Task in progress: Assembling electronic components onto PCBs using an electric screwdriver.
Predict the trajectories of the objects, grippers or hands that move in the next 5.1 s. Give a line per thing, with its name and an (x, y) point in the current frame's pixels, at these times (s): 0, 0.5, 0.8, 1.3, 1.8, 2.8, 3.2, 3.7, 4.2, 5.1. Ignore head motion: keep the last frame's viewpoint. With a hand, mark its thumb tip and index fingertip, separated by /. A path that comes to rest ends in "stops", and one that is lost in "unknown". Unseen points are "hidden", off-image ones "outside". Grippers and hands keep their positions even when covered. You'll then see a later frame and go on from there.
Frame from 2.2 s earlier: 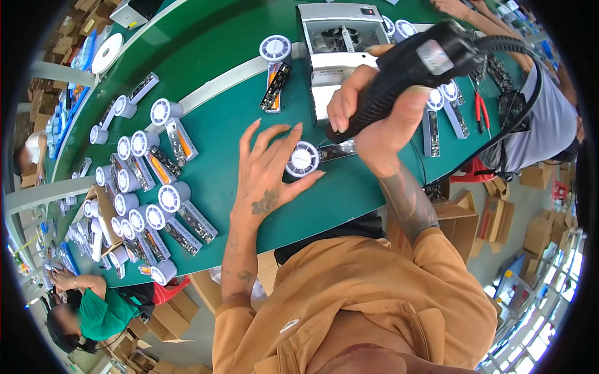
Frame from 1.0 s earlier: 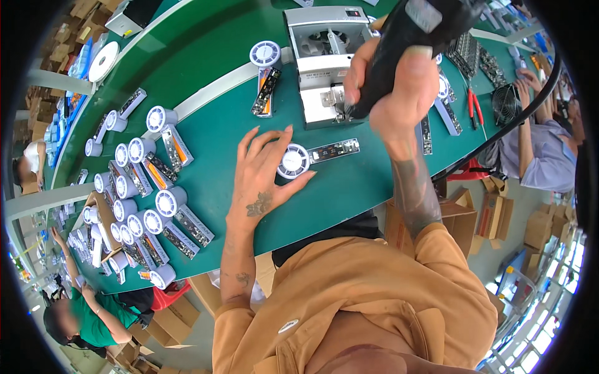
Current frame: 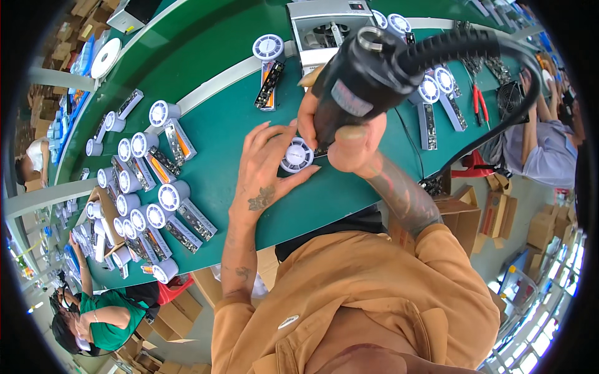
black electric screwdriver: (360, 84) (395, 32) (406, 75) (376, 80) (405, 137) (384, 135) (475, 98) (407, 53) (386, 57) (401, 31)
lavender handheld fan with circuit board: (312, 153) (320, 150) (309, 153) (303, 154) (303, 170) (172, 60) stops
lavender handheld fan with circuit board: hidden hidden hidden hidden outside outside (269, 47) (320, 154) (317, 150) (322, 147)
left hand: (311, 168)/(297, 129) (309, 169)/(291, 123) (309, 170)/(291, 122) (310, 171)/(291, 121) (290, 181)/(284, 149) (247, 4)/outside (241, 87)/(223, 41) (295, 167)/(323, 149) (299, 168)/(324, 150) (310, 161)/(335, 145)
right hand: (343, 130)/(311, 72) (414, 40)/(360, 10) (422, 107)/(353, 55) (386, 117)/(326, 69) (420, 134)/(334, 112) (409, 123)/(377, 115) (496, 120)/(447, 61) (413, 76)/(370, 38) (392, 76)/(351, 47) (388, 50)/(373, 32)

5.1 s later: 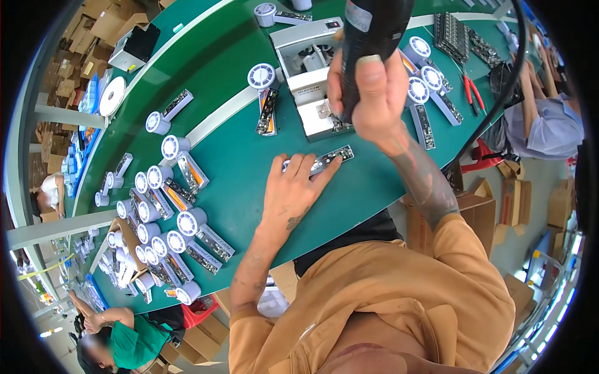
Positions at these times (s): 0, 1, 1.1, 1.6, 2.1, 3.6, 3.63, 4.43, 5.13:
black electric screwdriver: (367, 42) (398, 114) (435, 101) (390, 64) (342, 81) (347, 92) (346, 92) (394, 133) (417, 127)
lavender handheld fan with circuit board: (318, 163) (318, 161) (319, 162) (320, 163) (309, 165) (309, 169) (309, 169) (193, 97) (178, 92)
lavender handheld fan with circuit board: (281, 16) (281, 16) (281, 16) (281, 16) (281, 16) (281, 16) (281, 16) (281, 16) (212, 50)
left hand: (314, 177)/(336, 159) (313, 177)/(334, 159) (316, 177)/(337, 160) (314, 187)/(300, 149) (312, 184)/(292, 144) (315, 185)/(282, 138) (315, 186)/(282, 138) (187, 120)/(179, 96) (194, 76)/(192, 52)
right hand: (356, 65)/(343, 48) (404, 156)/(355, 96) (456, 140)/(372, 85) (394, 96)/(350, 49) (341, 108)/(316, 78) (352, 118)/(318, 87) (353, 119)/(316, 88) (427, 125)/(380, 116) (437, 114)/(402, 103)

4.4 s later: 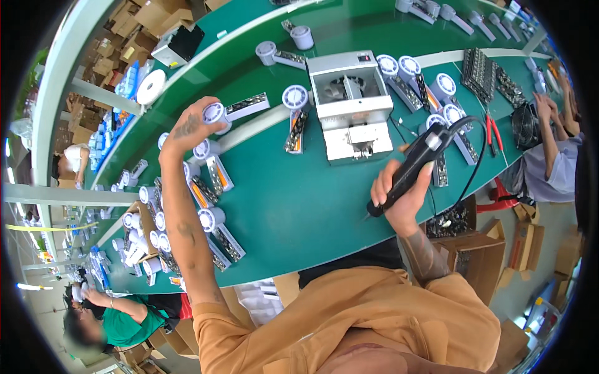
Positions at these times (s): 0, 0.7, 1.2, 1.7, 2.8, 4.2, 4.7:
black electric screwdriver: (410, 168) (431, 165) (396, 88) (396, 116) (390, 89) (401, 139) (447, 127)
lavender handheld fan with circuit board: (233, 110) (221, 104) stops
lavender handheld fan with circuit board: (279, 56) (256, 65) (319, 197) (325, 190) (330, 190) (331, 189) (345, 188)
left hand: (223, 126)/(219, 103) (234, 86)/(236, 63) (305, 214)/(301, 186) (334, 197)/(336, 185) (341, 199)/(341, 183) (340, 199)/(341, 183) (353, 200)/(353, 183)
right hand: (442, 165)/(400, 151) (452, 155)/(420, 141) (387, 103)/(373, 82) (403, 137)/(376, 96) (393, 118)/(368, 68) (406, 169)/(378, 118) (477, 162)/(407, 105)

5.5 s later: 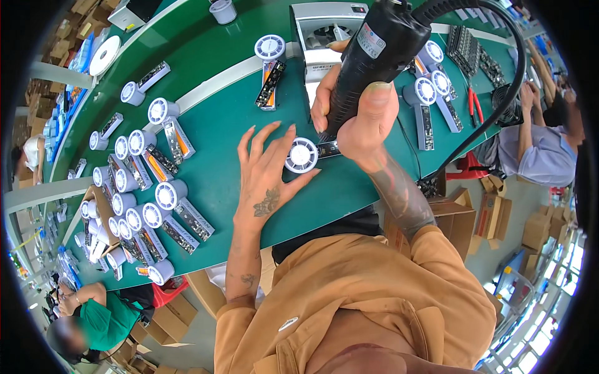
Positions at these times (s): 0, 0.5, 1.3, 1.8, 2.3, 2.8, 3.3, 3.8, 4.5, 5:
black electric screwdriver: (367, 64) (397, 89) (402, 82) (393, 85) (397, 92) (388, 104) (439, 139) (397, 142) (465, 58) (421, 74)
lavender handheld fan with circuit board: (318, 151) (322, 153) (320, 152) (318, 152) (318, 152) (315, 157) (253, 139) (214, 35) stops
lavender handheld fan with circuit board: (222, 10) (222, 10) (222, 10) (222, 10) (222, 10) (222, 10) (222, 10) (189, 23) (294, 128) (318, 145)
left hand: (312, 170)/(296, 130) (311, 168)/(298, 132) (313, 168)/(298, 130) (312, 169)/(299, 131) (312, 170)/(299, 131) (313, 172)/(301, 134) (247, 158)/(230, 116) (206, 17)/(184, 20) (246, 161)/(248, 146) (303, 174)/(315, 159)
right hand: (381, 91)/(337, 60) (430, 134)/(346, 68) (427, 118)/(355, 52) (414, 125)/(344, 62) (413, 125)/(343, 72) (403, 155)/(335, 82) (474, 158)/(427, 99) (424, 138)/(394, 114) (488, 91)/(425, 19) (436, 97)/(389, 47)

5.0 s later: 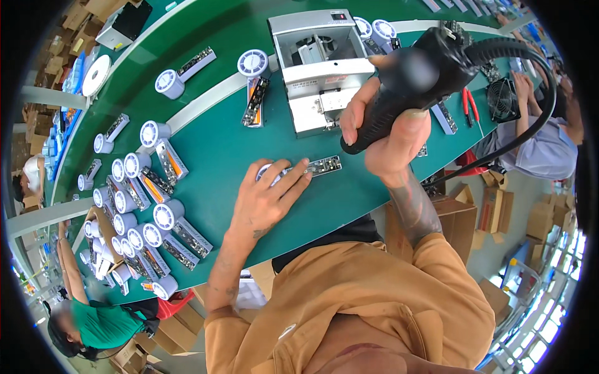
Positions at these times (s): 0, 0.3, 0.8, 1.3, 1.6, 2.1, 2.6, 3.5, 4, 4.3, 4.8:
black electric screwdriver: (404, 89) (395, 92) (402, 101) (441, 108) (401, 55) (401, 107) (429, 117) (360, 90) (346, 116) (438, 63) (393, 86)
lavender handheld fan with circuit board: (299, 171) (298, 171) (299, 172) (297, 176) (298, 175) (299, 176) (299, 176) (303, 176) (300, 176) (314, 171) (311, 173)
left hand: (294, 191)/(304, 176) (294, 192)/(305, 176) (293, 190)/(305, 176) (295, 189)/(305, 176) (293, 190)/(305, 176) (295, 190)/(306, 177) (296, 189)/(308, 177) (306, 186)/(289, 141) (306, 185)/(283, 138) (309, 184)/(279, 131) (311, 184)/(281, 131)
right hand: (418, 118)/(371, 58) (409, 120)/(366, 64) (409, 134)/(365, 74) (461, 151)/(383, 69) (390, 95)/(353, 43) (419, 137)/(370, 81) (458, 156)/(376, 83) (376, 125)/(320, 67) (353, 162)/(300, 101) (455, 104)/(363, 62) (408, 126)/(342, 66)

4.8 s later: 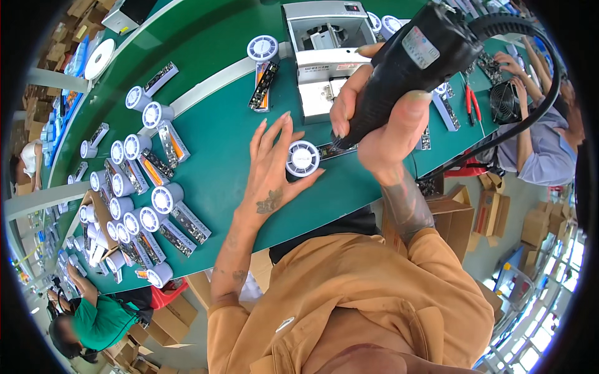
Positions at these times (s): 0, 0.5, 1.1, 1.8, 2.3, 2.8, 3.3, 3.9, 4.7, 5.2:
black electric screwdriver: (407, 70) (387, 86) (390, 130) (382, 146) (380, 138) stops
lavender handheld fan with circuit board: (321, 154) (318, 156) (312, 158) (201, 58) (182, 64) stops
lavender handheld fan with circuit board: hidden hidden hidden outside (262, 0) outside (252, 2) (213, 39) (284, 174) (281, 173)
left hand: (316, 171)/(289, 114) (316, 171)/(290, 115) (309, 179)/(304, 140) (214, 36)/(208, 21) outside outside (249, 3)/outside (209, 57)/(211, 37) (294, 184)/(290, 167) (293, 181)/(291, 163)
right hand: (423, 104)/(358, 51) (409, 113)/(346, 66) (406, 171)/(342, 114) (406, 136)/(371, 133) (402, 133)/(369, 130) (401, 135)/(369, 132) (402, 132)/(369, 129) (404, 122)/(373, 120) stops

